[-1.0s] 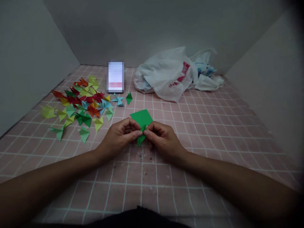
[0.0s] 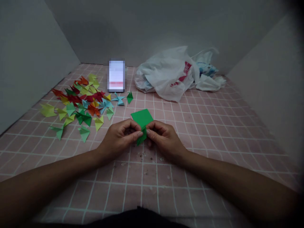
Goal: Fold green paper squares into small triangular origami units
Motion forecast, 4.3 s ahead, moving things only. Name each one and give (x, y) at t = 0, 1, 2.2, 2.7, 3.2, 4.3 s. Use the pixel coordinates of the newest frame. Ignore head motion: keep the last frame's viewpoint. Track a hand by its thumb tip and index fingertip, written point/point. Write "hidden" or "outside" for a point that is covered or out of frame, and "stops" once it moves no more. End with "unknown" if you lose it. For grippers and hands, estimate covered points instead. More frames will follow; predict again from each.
folded green origami paper: (142, 136) (145, 136) (145, 140) (141, 136) (142, 135) (141, 129)
left hand: (142, 133)/(139, 134) (142, 136)/(142, 139) (137, 147)/(139, 149) (138, 136)/(137, 139) (138, 135)/(139, 136) (138, 129)/(138, 130)
right hand: (143, 130)/(145, 134) (146, 134)/(147, 136) (148, 133)/(150, 129) (144, 136)/(145, 133) (147, 135)/(142, 136) (146, 133)/(146, 135)

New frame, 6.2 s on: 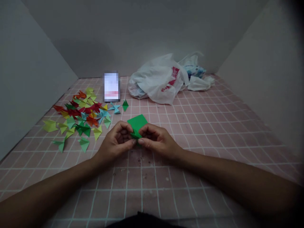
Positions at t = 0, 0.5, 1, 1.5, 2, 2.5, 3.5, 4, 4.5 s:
folded green origami paper: (136, 135) (138, 142) (136, 149) (135, 149) (138, 143) (138, 149) (136, 129) (135, 131) (129, 133)
left hand: (137, 141)/(131, 133) (139, 138)/(134, 142) (139, 136)/(132, 142) (137, 132)/(131, 145) (141, 138)/(133, 144) (143, 151)/(136, 152) (133, 127)/(128, 133) (135, 132)/(129, 140) (126, 127)/(124, 132)
right hand: (137, 142)/(141, 139) (138, 139)/(144, 141) (135, 142)/(141, 147) (134, 144)/(141, 149) (137, 138)/(143, 145) (134, 141)/(142, 143) (142, 128)/(147, 132) (139, 132)/(143, 136) (132, 130)/(140, 136)

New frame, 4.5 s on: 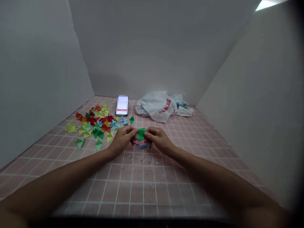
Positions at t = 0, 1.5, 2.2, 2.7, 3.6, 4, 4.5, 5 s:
folded green origami paper: (141, 135) (138, 136) (140, 141) (141, 139) (142, 137) (146, 135) (146, 136) (147, 139)
left hand: (140, 130)/(136, 134) (138, 125)/(144, 128) (143, 132)/(148, 135) (141, 130)/(149, 133) (141, 129)/(141, 137) (145, 140)/(147, 136) (145, 136)/(144, 135) (146, 140)/(144, 138)
right hand: (143, 133)/(147, 138) (147, 134)/(144, 140) (142, 139)/(141, 140) (140, 143)/(145, 148) (143, 142)/(146, 147) (147, 138)/(147, 144) (147, 136)/(148, 134) (148, 136)/(150, 138)

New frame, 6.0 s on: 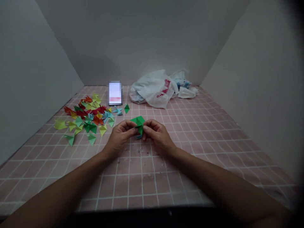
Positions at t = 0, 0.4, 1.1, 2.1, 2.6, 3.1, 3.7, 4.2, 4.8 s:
left hand: (139, 129)/(135, 126) (140, 131)/(138, 129) (140, 130)/(139, 133) (139, 131)/(137, 129) (138, 129)/(134, 125) (139, 131)/(137, 132) (139, 130)/(140, 132) (140, 128)/(139, 132) (142, 132)/(141, 127)
right hand: (142, 127)/(144, 127) (141, 127)/(143, 129) (142, 130)/(144, 134) (141, 132)/(141, 130) (142, 129)/(142, 128) (141, 132)/(143, 134) (140, 131)/(143, 134) (142, 127)/(144, 129) (142, 127)/(146, 133)

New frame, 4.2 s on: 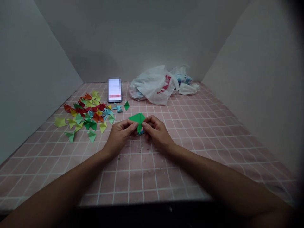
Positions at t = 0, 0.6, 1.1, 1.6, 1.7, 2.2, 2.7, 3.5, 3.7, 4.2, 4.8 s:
folded green origami paper: (140, 124) (142, 124) (141, 123) (141, 122) (140, 122) (141, 122) (138, 123) (141, 125) (141, 125) (140, 125) (140, 130)
left hand: (139, 124)/(138, 128) (142, 128)/(141, 124) (142, 130)/(137, 126) (140, 127)/(135, 124) (140, 127)/(134, 123) (140, 126)/(137, 125) (140, 123)/(137, 126) (143, 127)/(138, 127) (141, 127)/(139, 127) (141, 128)/(136, 124) (138, 128)/(139, 129)
right hand: (141, 123)/(144, 126) (142, 123)/(146, 129) (140, 126)/(144, 128) (139, 127)/(143, 131) (138, 128)/(143, 131) (137, 130)/(142, 133) (139, 125)/(141, 134) (139, 127)/(144, 130) (140, 128)/(145, 131) (139, 128)/(143, 125) (143, 128)/(143, 127)

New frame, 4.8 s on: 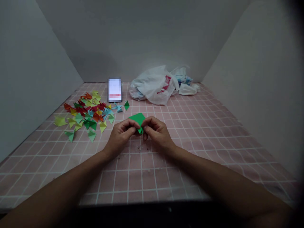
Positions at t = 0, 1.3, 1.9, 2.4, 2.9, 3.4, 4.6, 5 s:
right hand: (143, 127)/(143, 126) (141, 124)/(142, 127) (141, 126)/(141, 133) (142, 125)/(144, 135) (141, 126)/(143, 128) (141, 128)/(141, 129) (142, 128)/(141, 130) (143, 127)/(140, 132)

